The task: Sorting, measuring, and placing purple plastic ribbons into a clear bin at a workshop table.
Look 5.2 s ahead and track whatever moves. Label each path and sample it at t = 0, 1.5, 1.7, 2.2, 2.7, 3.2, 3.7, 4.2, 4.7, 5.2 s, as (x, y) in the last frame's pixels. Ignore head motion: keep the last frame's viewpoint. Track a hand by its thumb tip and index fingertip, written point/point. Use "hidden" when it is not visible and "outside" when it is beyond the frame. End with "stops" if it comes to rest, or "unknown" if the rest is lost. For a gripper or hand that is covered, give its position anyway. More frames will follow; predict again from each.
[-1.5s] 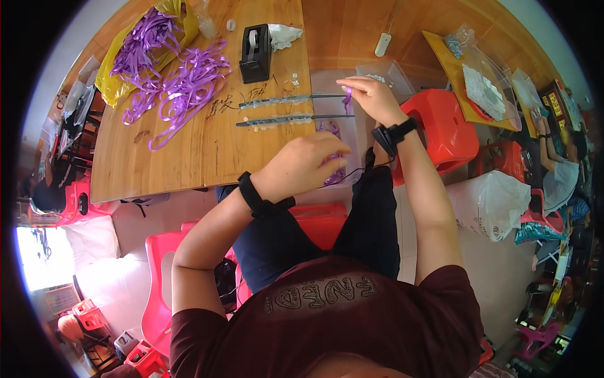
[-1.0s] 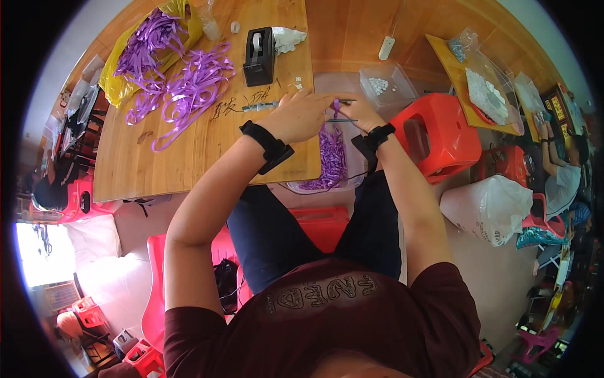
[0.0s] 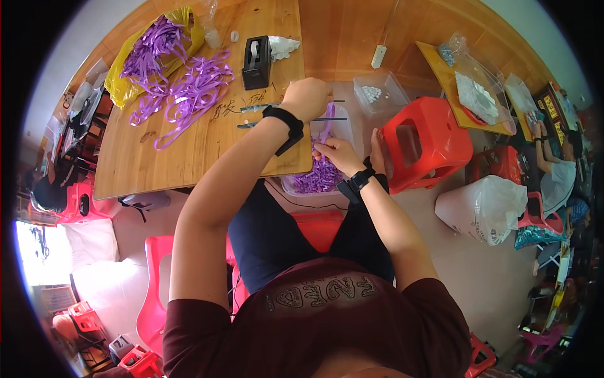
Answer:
purple ribbon loop: (327, 123) (328, 122) (325, 147) (331, 139) (322, 126) (316, 149) (318, 158) (321, 161) (321, 158) (320, 163)
left hand: (328, 101)/(325, 99) (338, 152)/(338, 141) (332, 119)/(332, 106) (318, 109)/(319, 106) (315, 146)/(316, 137) (320, 114)/(318, 110) (325, 131)/(324, 124) (322, 180)/(314, 174) (311, 213)/(313, 212) (318, 226)/(321, 221)
right hand: (316, 145)/(315, 154) (325, 174)/(323, 180) (323, 179)/(321, 184) (329, 170)/(326, 177) (321, 156)/(318, 162) (307, 191)/(309, 198) (310, 211)/(309, 216) (312, 217)/(312, 224) (319, 187)/(315, 193) (320, 183)/(317, 186)

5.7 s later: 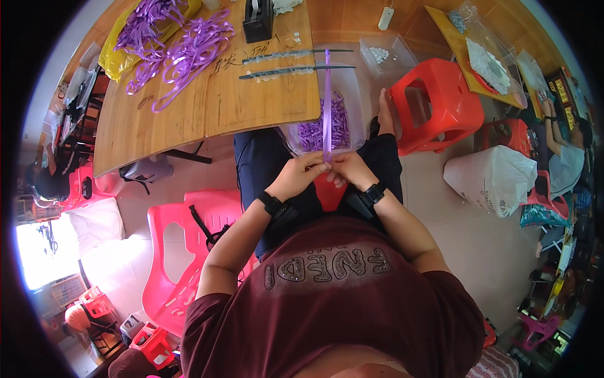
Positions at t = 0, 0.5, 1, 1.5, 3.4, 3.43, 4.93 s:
purple ribbon loop: (327, 112) (328, 112) (328, 112) (329, 114) (337, 114) (336, 112) (331, 69)
left hand: (323, 167)/(327, 159) (326, 140)/(329, 141) (322, 168)/(321, 167) (329, 152)/(330, 150) (344, 182)/(341, 176) (344, 184)/(343, 176) (325, 51)/(320, 52)
right hand: (327, 163)/(326, 171) (327, 170)/(328, 177) (330, 160)/(328, 166) (326, 171)/(327, 178) (333, 77)/(331, 79) (336, 80)/(334, 79) (330, 79)/(329, 87)

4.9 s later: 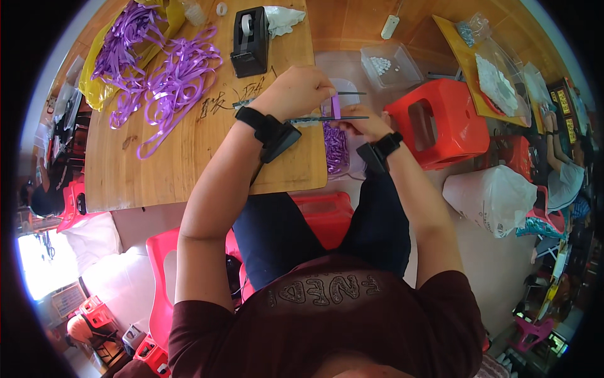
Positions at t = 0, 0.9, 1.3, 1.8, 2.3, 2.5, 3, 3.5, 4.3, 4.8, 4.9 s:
purple ribbon loop: (336, 108) (334, 109) (336, 133) (339, 140) (335, 88) (333, 90) (337, 105) (336, 105) (340, 106) stops
small piece of clear tape: hidden hidden hidden hidden hidden hidden hidden hidden hidden (240, 28) (240, 42)
left hand: (331, 92)/(324, 90) (331, 93)/(325, 91) (331, 93)/(324, 90) (331, 91)/(326, 90) (315, 56)/(315, 60) (318, 59)/(317, 61) (333, 92)/(330, 92) (330, 86)/(324, 88) (337, 120)/(333, 136) (340, 120)/(343, 131) (342, 118)/(343, 129)
right hand: (334, 115)/(332, 124) (324, 134)/(326, 132) (332, 175)/(332, 178) (346, 197)/(337, 184) (333, 71)/(327, 58) (330, 76)/(325, 67) (347, 95)/(337, 90) (336, 122)/(331, 127) (259, 41)/(264, 46) (242, 26)/(249, 31) (240, 40)/(249, 47)

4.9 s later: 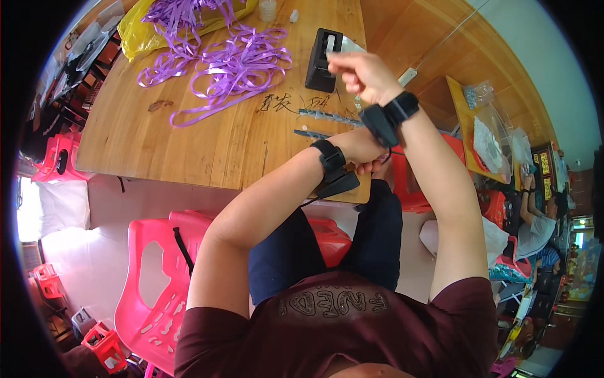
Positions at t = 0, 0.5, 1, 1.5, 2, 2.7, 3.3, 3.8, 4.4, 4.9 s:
small piece of clear tape: (328, 57) (349, 83) (383, 132) (385, 130) hidden hidden hidden hidden hidden hidden
right hand: (331, 55)/(334, 64) (355, 89)/(358, 96) (382, 136)/(391, 136) (390, 136)/(394, 132) (408, 143)/(400, 141) (375, 140)/(363, 139) (393, 136)/(378, 135) (385, 142)/(385, 137) stops

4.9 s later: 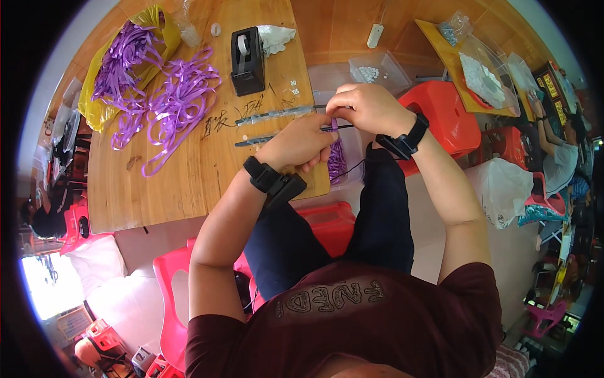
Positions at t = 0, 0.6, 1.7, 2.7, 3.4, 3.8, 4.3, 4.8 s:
purple ribbon loop: (334, 121) (334, 117) (360, 184) (341, 206) hidden hidden hidden hidden
purple ribbon loop: (158, 161) (158, 161) (158, 161) (158, 161) (158, 161) (158, 161) (158, 161) (177, 172)
left hand: (335, 136)/(335, 134) (337, 135)/(329, 146) (354, 170)/(358, 167) (339, 202)/(340, 200) (211, 154)/(200, 142) (216, 195)/(202, 175) (220, 192)/(207, 176) (223, 177)/(201, 161)
right hand: (338, 116)/(331, 111) (339, 114)/(334, 121) (370, 173)/(351, 184) (351, 211)/(349, 207) (342, 188)/(336, 178) (325, 190)/(321, 183) (291, 181)/(286, 168) (291, 188)/(289, 176)

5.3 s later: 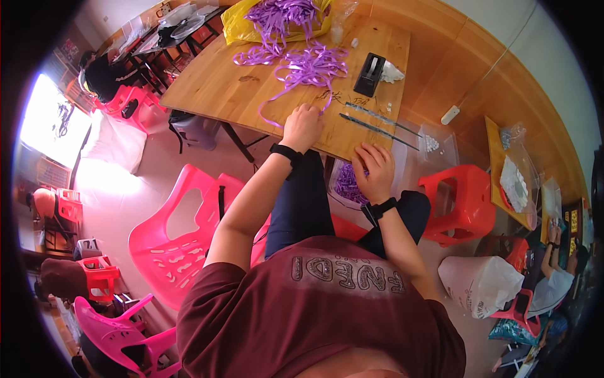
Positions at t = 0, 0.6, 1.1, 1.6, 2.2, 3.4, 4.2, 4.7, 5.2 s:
purple ribbon loop: (288, 109) (316, 122) (341, 139) (412, 156) (420, 144) hidden (384, 168) (386, 172) (390, 173)
left hand: (321, 119)/(316, 116) (308, 135)/(314, 141) (328, 156)/(332, 153) (385, 169)/(385, 176) (394, 190)/(397, 186) (396, 140)/(404, 131) (370, 202)/(371, 198) (374, 202)/(368, 204) (374, 213)/(366, 213)
right hand: (357, 160)/(361, 151) (346, 148)/(350, 137) (367, 140)/(362, 130) (428, 165)/(426, 157) (425, 142)/(422, 134) (388, 145)/(384, 143) (359, 211)/(355, 215) (377, 203)/(369, 202) (395, 145)/(386, 147)

